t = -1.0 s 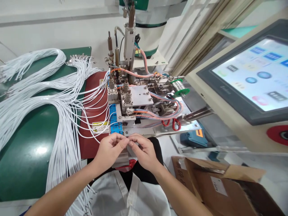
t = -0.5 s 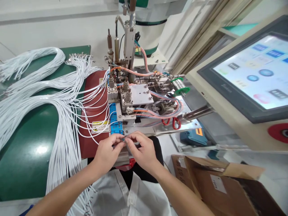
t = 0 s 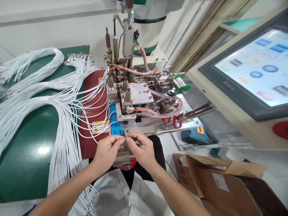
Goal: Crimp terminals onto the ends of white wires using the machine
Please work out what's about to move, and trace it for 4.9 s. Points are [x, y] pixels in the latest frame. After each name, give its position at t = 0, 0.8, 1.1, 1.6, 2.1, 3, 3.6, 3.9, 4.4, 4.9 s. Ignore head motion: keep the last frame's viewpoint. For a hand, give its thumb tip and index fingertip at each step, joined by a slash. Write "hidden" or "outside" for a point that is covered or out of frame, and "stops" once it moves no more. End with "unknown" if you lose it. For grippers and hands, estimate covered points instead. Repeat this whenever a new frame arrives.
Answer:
white wire: [97, 142] [97, 142] [97, 142] [97, 142] [92, 139] [90, 141] [90, 141] [90, 140] [89, 137] [97, 137]
left hand: [122, 140]/[125, 141] [122, 141]/[125, 143] [123, 142]/[123, 145] [122, 139]/[122, 142] [113, 137]/[117, 137] [111, 135]/[115, 136] [111, 136]/[113, 136] [110, 136]/[113, 136] [110, 129]/[114, 125] [93, 180]/[95, 187]
right hand: [128, 138]/[127, 141] [128, 138]/[128, 141] [126, 138]/[127, 144] [127, 137]/[126, 139] [129, 133]/[127, 135] [126, 129]/[128, 137] [126, 129]/[129, 137] [132, 128]/[132, 136] [139, 129]/[136, 137] [144, 132]/[141, 142]

